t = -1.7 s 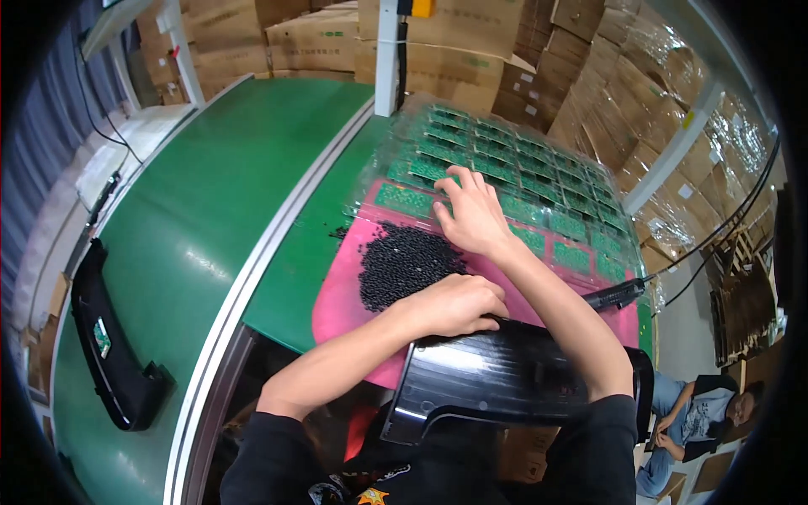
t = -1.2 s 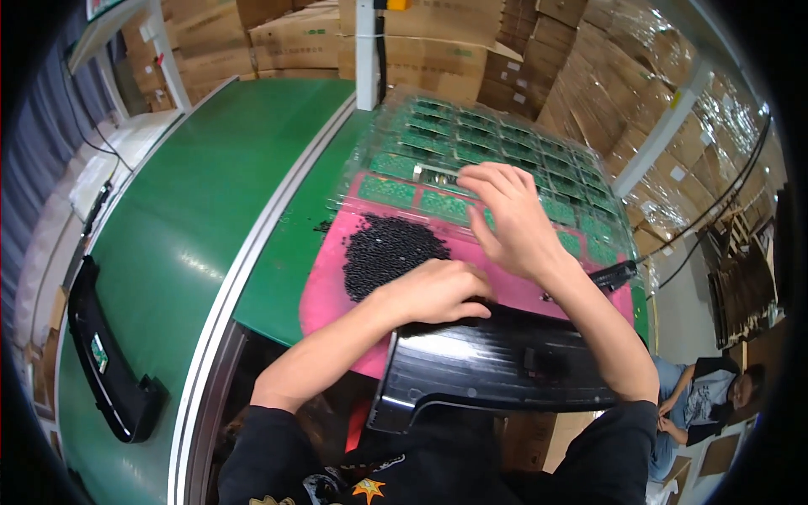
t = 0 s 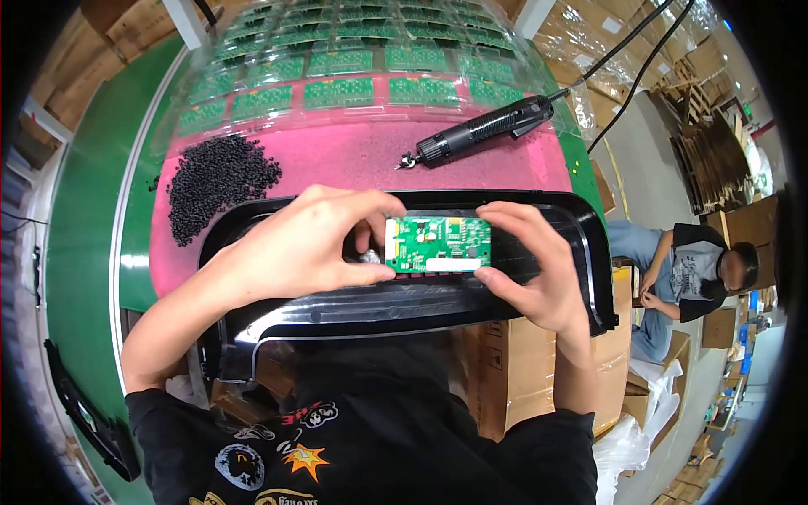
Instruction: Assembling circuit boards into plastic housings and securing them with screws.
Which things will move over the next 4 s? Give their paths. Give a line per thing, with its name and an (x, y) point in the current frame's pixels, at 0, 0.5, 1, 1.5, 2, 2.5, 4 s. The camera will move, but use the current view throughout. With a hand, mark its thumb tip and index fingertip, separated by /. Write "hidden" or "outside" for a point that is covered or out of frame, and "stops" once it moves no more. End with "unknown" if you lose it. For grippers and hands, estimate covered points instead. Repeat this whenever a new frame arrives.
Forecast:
green circuit board: (438, 244) (426, 262) (428, 261) (435, 257) (429, 248) stops
black electric screwdriver: (486, 130) (486, 130) (486, 130) (489, 135) (570, 138) (529, 261) (532, 330)
left hand: (383, 274)/(404, 214) (378, 288)/(390, 234) (382, 286)/(391, 226) (397, 251)/(388, 214) (390, 251)/(401, 209) (397, 313)/(401, 291) (397, 287)/(392, 258)
right hand: (483, 271)/(490, 216) (471, 284)/(469, 232) (470, 286)/(479, 214) (466, 125)/(475, 127) (622, 93)/(567, 53) (734, 261)/(636, 198) (699, 439)/(687, 316)

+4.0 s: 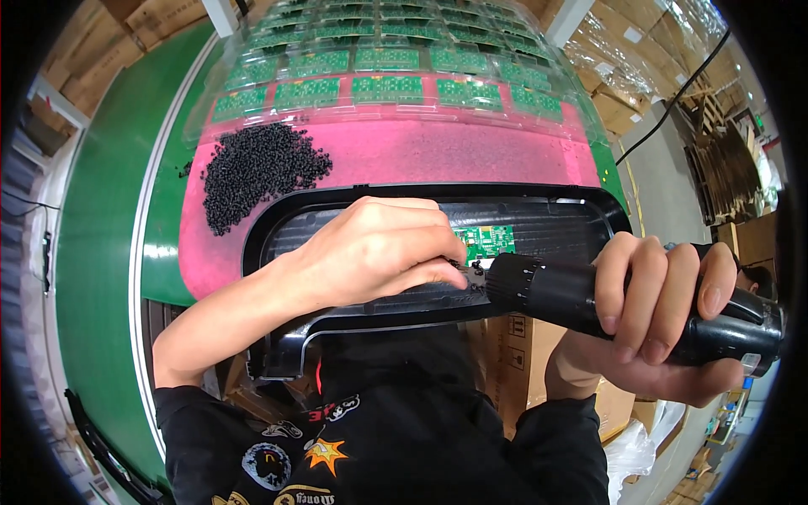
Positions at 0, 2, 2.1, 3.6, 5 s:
black electric screwdriver: (625, 307) (612, 241) (609, 244) (529, 153) (582, 258)
left hand: (455, 282)/(452, 254) (444, 270)/(442, 250) (443, 271)/(441, 251) (432, 223)/(427, 206) (442, 245)/(448, 233)
right hand: (727, 398)/(714, 302) (706, 249)/(651, 198) (725, 268)/(672, 213) (555, 148)/(488, 134) (706, 301)/(615, 202)

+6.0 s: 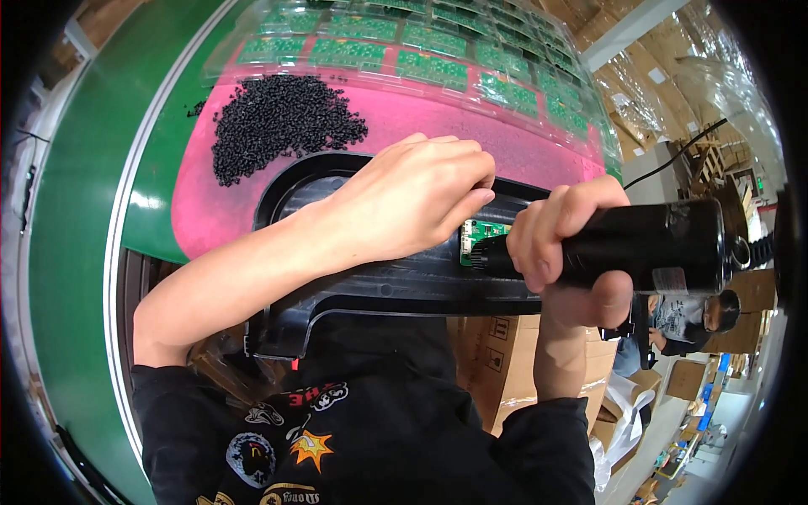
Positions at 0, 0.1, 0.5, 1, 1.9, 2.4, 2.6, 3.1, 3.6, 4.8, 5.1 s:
black plastic housing: (432, 268) (432, 268) (432, 268) (432, 268) (432, 268) (432, 268) (432, 268) (432, 268) (445, 275) (57, 337) (57, 337)
green circuit board: (482, 235) (482, 235) (482, 235) (482, 235) (482, 235) (482, 235) (482, 235) (482, 235) (509, 263) (49, 333) (49, 333)
black electric screwdriver: (606, 246) (603, 241) (619, 271) (651, 300) (660, 264) (650, 250) (650, 246) (615, 189) (584, 180) stops
black plastic housing: hidden hidden hidden hidden hidden (615, 375) (615, 375) (615, 375) hidden (592, 372) (649, 347)
left hand: (486, 200)/(475, 185) (487, 199)/(479, 184) (463, 236)/(470, 218) (474, 252)/(482, 233) (465, 214)/(473, 206) (461, 210)/(471, 206) (474, 182)/(490, 179) (261, 239)/(239, 252) (266, 364)/(326, 306) (189, 247)/(222, 230) (272, 210)/(296, 212)
right hand: (632, 287)/(568, 215) (625, 275)/(560, 207) (668, 328)/(603, 231) (716, 403)/(709, 286) (697, 268)/(651, 221) (680, 263)/(628, 219) (665, 260)/(626, 208) (658, 158)/(642, 153) (696, 275)/(696, 246) (591, 376)/(587, 382) (606, 394)/(610, 393)

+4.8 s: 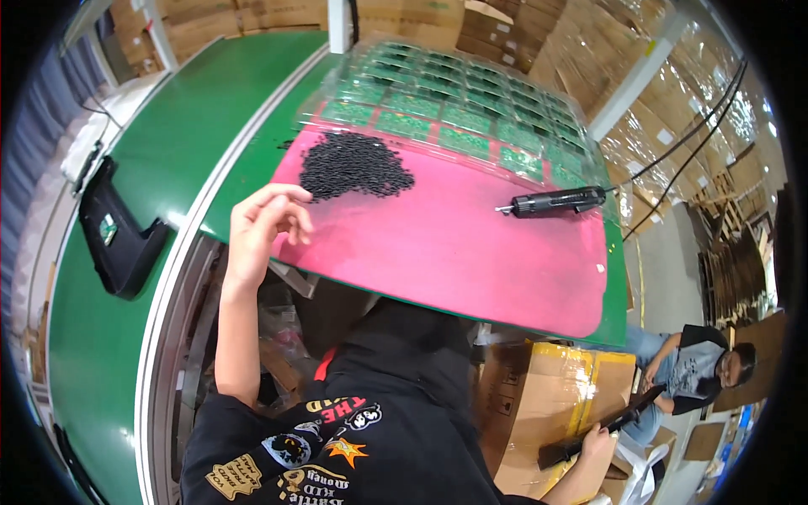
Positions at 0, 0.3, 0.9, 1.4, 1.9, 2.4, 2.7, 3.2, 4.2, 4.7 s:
black electric screwdriver: (555, 202) (555, 202) (555, 202) (555, 202) (555, 202) (555, 202) (555, 202) (555, 202) (536, 181) (581, 130)
black plastic housing: (603, 427) (659, 385) (464, 297) (449, 276) stops
green circuit board: hidden hidden hidden (511, 117) (470, 125) (520, 188) (507, 207) (480, 237) stops
left hand: (282, 193)/(303, 194) (336, 194)/(351, 200) (342, 239)/(358, 209) (347, 224)/(336, 204) (357, 192)/(351, 156) (486, 197)/(508, 166) (466, 222)/(484, 181) (438, 257)/(454, 223) (437, 249)/(458, 205) (452, 233)/(457, 205)
right hand: (601, 425)/(597, 432) (613, 427)/(617, 427) (544, 324)/(555, 316) (498, 133)/(499, 113) (516, 167)/(497, 126) (555, 220)/(570, 167) (526, 251)/(543, 205) (503, 277)/(507, 233) (532, 177)/(538, 178) (570, 128)/(585, 111)

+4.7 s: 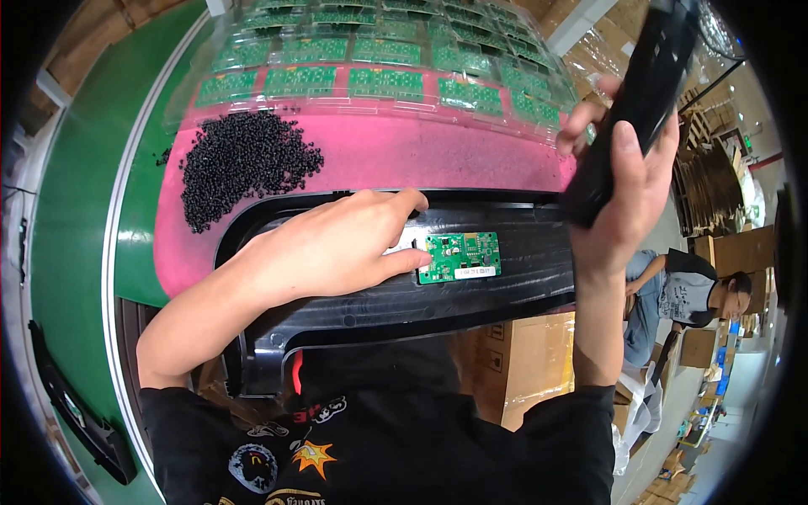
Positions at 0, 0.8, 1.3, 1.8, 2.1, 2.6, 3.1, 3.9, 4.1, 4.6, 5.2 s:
black electric screwdriver: (629, 114) (607, 258) (611, 269) (623, 309) (622, 311) (617, 314) (626, 232) (605, 184) (602, 181) (602, 183) (616, 277)
green circuit board: (460, 256) (469, 245) (469, 245) (469, 245) (469, 245) (469, 245) (469, 245) (463, 252) (462, 250) (462, 253) (441, 263)
left hand: (416, 258)/(414, 206) (443, 292)/(440, 259) (423, 270)/(430, 253) (438, 282)/(443, 261) (437, 286)/(443, 266) (435, 283)/(437, 263) (430, 277)/(428, 258) (420, 287)/(403, 272) (421, 288)/(401, 274) (415, 289)/(398, 276) (440, 287)/(431, 263)
right hand: (614, 111)/(624, 72) (740, 283)/(678, 223) (729, 306)/(663, 238) (729, 383)/(718, 310) (728, 393)/(715, 316) (714, 413)/(701, 321) (708, 244)/(649, 190) (642, 172)/(578, 155) (637, 168)/(572, 152) (632, 190)/(562, 158) (739, 324)/(705, 256)

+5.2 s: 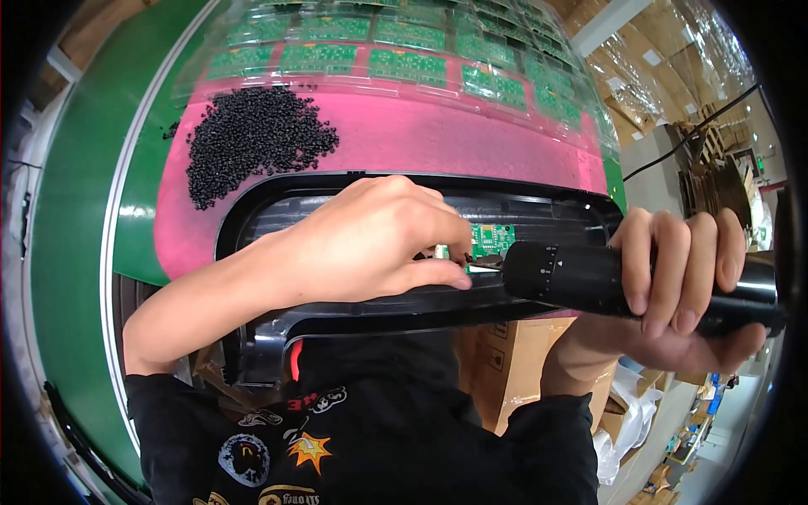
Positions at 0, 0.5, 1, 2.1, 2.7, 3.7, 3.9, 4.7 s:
black electric screwdriver: (638, 283) (632, 286) (600, 218) (626, 282) (591, 264) (577, 268) (596, 276) (633, 313)
left hand: (454, 278)/(446, 252) (453, 255)/(457, 238) (436, 194)/(431, 185) (444, 241)/(457, 227) (297, 125)/(306, 97) (284, 107)/(285, 98) (352, 138)/(351, 125) (453, 269)/(473, 256)
right hand: (754, 342)/(728, 269) (744, 381)/(726, 281) (700, 227)/(593, 164) (754, 367)/(727, 266) (687, 295)/(580, 216) (647, 341)/(536, 223) (689, 324)/(592, 231) (742, 393)/(729, 308)

